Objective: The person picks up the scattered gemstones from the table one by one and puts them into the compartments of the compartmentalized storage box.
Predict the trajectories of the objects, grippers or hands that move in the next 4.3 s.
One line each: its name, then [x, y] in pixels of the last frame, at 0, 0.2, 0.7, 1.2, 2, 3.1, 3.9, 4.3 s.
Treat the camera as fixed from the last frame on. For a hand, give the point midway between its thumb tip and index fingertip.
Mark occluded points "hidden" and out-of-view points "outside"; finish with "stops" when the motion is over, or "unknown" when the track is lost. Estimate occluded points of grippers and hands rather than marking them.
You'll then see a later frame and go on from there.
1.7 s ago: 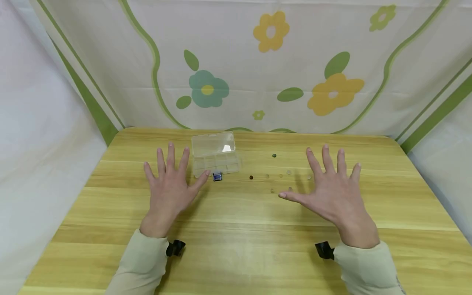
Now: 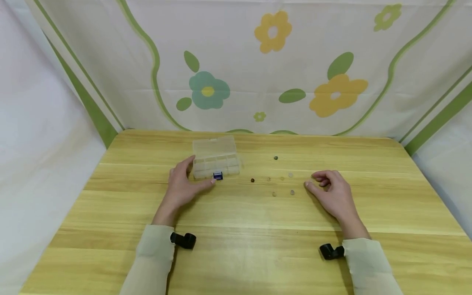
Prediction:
pale translucent gemstone: [308, 179] [308, 179] [308, 179] [308, 179] [310, 180] [308, 179] [297, 171] [274, 167]
right hand: [311, 181] [311, 181] [311, 180] [313, 181] [314, 183] [312, 181] [300, 171] [277, 168]

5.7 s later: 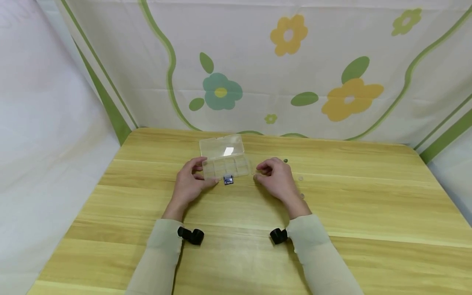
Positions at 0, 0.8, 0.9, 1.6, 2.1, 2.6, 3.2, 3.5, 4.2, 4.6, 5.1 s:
pale translucent gemstone: [254, 175] [253, 169] [253, 168] [247, 167] [247, 167] [247, 167] hidden hidden hidden hidden hidden
right hand: [256, 174] [254, 170] [254, 169] [247, 167] [247, 167] [247, 167] [253, 167] [262, 171] [261, 184] [261, 183] [261, 176]

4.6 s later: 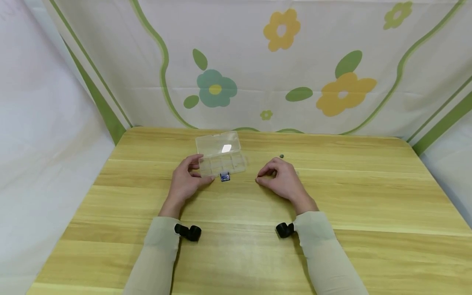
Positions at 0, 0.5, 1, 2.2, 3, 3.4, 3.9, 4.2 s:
dark brown gemstone: [257, 178] [257, 171] [251, 161] [241, 156] [241, 156] [241, 157] hidden hidden
right hand: [258, 179] [257, 173] [251, 161] [240, 157] stops

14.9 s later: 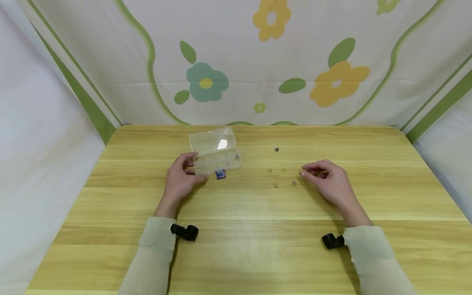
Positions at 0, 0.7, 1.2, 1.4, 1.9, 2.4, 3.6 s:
gray-purple gemstone: [294, 184] [294, 184] [294, 182] [294, 182] [294, 182] [296, 178] [249, 161]
right hand: [303, 171] [297, 182] [296, 183] [295, 183] [296, 182] [297, 179] [249, 162]

